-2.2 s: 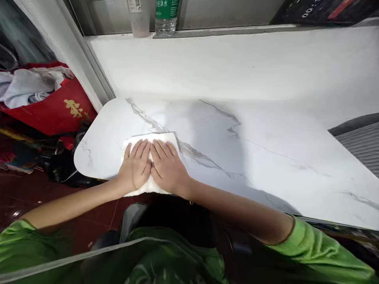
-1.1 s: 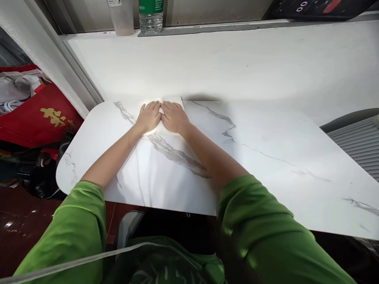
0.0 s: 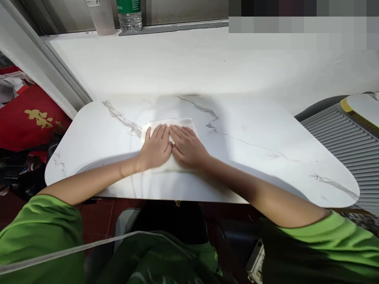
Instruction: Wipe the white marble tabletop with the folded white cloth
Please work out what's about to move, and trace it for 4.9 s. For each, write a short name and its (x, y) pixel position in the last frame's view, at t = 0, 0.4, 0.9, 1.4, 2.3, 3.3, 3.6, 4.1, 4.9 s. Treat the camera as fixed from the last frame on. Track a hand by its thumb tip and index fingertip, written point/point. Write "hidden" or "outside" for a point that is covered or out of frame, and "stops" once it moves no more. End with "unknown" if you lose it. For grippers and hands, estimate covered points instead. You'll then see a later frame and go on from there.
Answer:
folded white cloth: (171, 145) (174, 112) (177, 118) (193, 170) (204, 113) (267, 171) (269, 150) (246, 114) (225, 136)
left hand: (168, 142)/(169, 129) (171, 109)/(174, 101) (175, 116)/(177, 106) (193, 166)/(193, 147) (202, 107)/(204, 98) (269, 167)/(265, 146) (271, 147)/(270, 132) (247, 109)/(246, 101) (225, 132)/(223, 119)
right hand: (171, 144)/(166, 130) (175, 110)/(170, 101) (179, 117)/(175, 107) (196, 170)/(187, 149) (206, 109)/(200, 100) (274, 168)/(262, 147) (278, 149)/(265, 131) (252, 112)/(243, 102) (228, 135)/(221, 120)

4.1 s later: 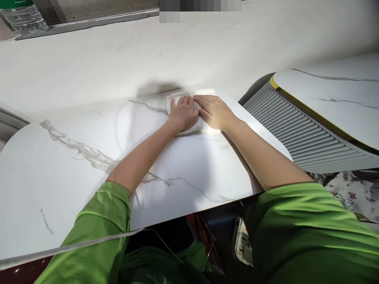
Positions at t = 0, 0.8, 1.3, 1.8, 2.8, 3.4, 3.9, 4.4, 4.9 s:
folded white cloth: (195, 112) (178, 140) (168, 181) (148, 122) (132, 169) (110, 192) (105, 126) (100, 140) (77, 204)
left hand: (193, 108)/(192, 99) (175, 137)/(173, 122) (167, 179)/(166, 155) (146, 115)/(145, 107) (129, 166)/(130, 148) (106, 185)/(110, 163) (100, 123)/(105, 113) (96, 138)/(98, 125) (73, 202)/(79, 176)
right hand: (198, 110)/(189, 100) (179, 139)/(171, 124) (171, 181)/(158, 157) (147, 120)/(143, 109) (132, 170)/(128, 150) (109, 192)/(105, 169) (102, 126)/(102, 116) (99, 140)/(97, 128) (75, 210)/(74, 181)

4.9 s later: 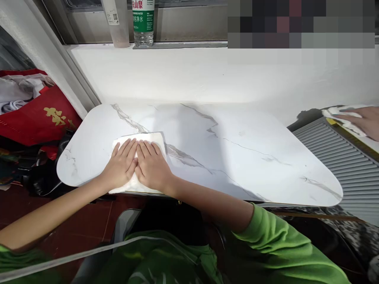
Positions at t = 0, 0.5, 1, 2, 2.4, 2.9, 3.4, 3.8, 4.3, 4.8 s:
folded white cloth: (136, 163) (134, 136) (134, 117) (90, 163) (103, 135) (125, 117) (129, 148) (132, 164) (150, 120) (155, 116)
left hand: (136, 159)/(139, 144) (132, 132)/(135, 122) (133, 114)/(136, 107) (87, 159)/(92, 144) (103, 132)/(107, 122) (124, 115)/(128, 107) (127, 147)/(129, 133) (132, 160)/(134, 144) (149, 117)/(151, 109) (154, 114)/(156, 106)
right hand: (136, 165)/(136, 146) (133, 135)/(133, 125) (135, 115)/(134, 108) (86, 164)/(89, 146) (103, 134)/(105, 123) (125, 116)/(126, 108) (128, 150)/(126, 136) (132, 165)/(130, 148) (151, 119)/(148, 111) (156, 115)/(154, 107)

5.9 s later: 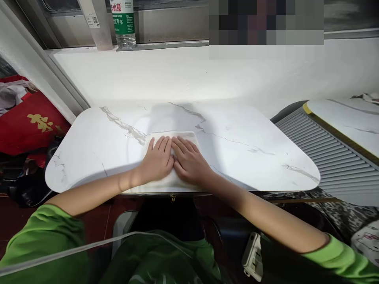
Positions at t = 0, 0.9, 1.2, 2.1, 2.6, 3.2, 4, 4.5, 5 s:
folded white cloth: (171, 160) (176, 118) (185, 137) (202, 121) (202, 118) (246, 168) (245, 131) (227, 114) (222, 134)
left hand: (170, 154)/(171, 141) (174, 114)/(176, 107) (183, 132)/(183, 122) (200, 115)/(200, 108) (200, 113)/(199, 105) (250, 166)/(243, 147) (246, 126)/(243, 116) (229, 109)/(227, 102) (226, 130)/(223, 119)
right hand: (172, 159)/(169, 143) (177, 116)/(174, 108) (187, 135)/(182, 125) (204, 115)/(198, 109) (204, 114)/(198, 107) (255, 165)/(241, 150) (251, 128)/(240, 119) (231, 109)/(224, 106) (227, 133)/(220, 121)

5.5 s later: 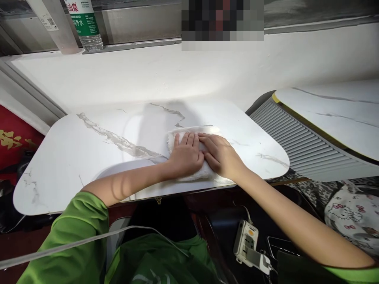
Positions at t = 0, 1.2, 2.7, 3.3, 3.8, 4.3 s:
folded white cloth: (198, 154) (179, 122) (160, 116) (160, 135) (158, 160) (152, 135)
left hand: (200, 151)/(197, 136) (177, 118)/(177, 109) (157, 113)/(160, 107) (157, 132)/(159, 122) (155, 156)/(157, 143) (149, 131)/(152, 122)
right hand: (204, 151)/(193, 138) (180, 119)/(175, 111) (161, 112)/(157, 110) (162, 132)/(157, 124) (160, 157)/(153, 146) (154, 131)/(149, 125)

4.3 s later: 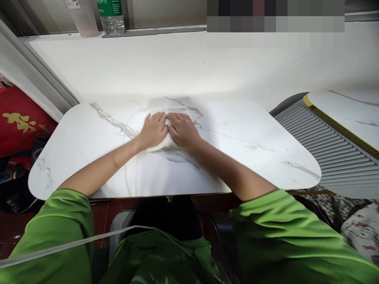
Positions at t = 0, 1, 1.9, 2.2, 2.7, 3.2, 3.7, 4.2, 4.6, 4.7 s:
folded white cloth: (167, 129) (161, 134) (141, 125) (142, 113) (141, 123) (126, 167) (121, 129) (121, 117) (120, 129) (116, 139)
left hand: (165, 125)/(168, 116) (159, 130)/(162, 120) (138, 119)/(142, 113) (138, 107)/(142, 102) (139, 117)/(142, 109) (123, 161)/(128, 146) (117, 124)/(122, 117) (118, 112)/(123, 106) (116, 125)/(120, 117) (113, 135)/(116, 125)
right hand: (170, 126)/(164, 119) (163, 131)/(160, 121) (143, 122)/(140, 117) (142, 110)/(139, 106) (142, 120)/(140, 113) (124, 166)/(125, 151) (120, 127)/(120, 119) (121, 114)/(121, 107) (120, 127)/(119, 119) (116, 138)/(115, 127)

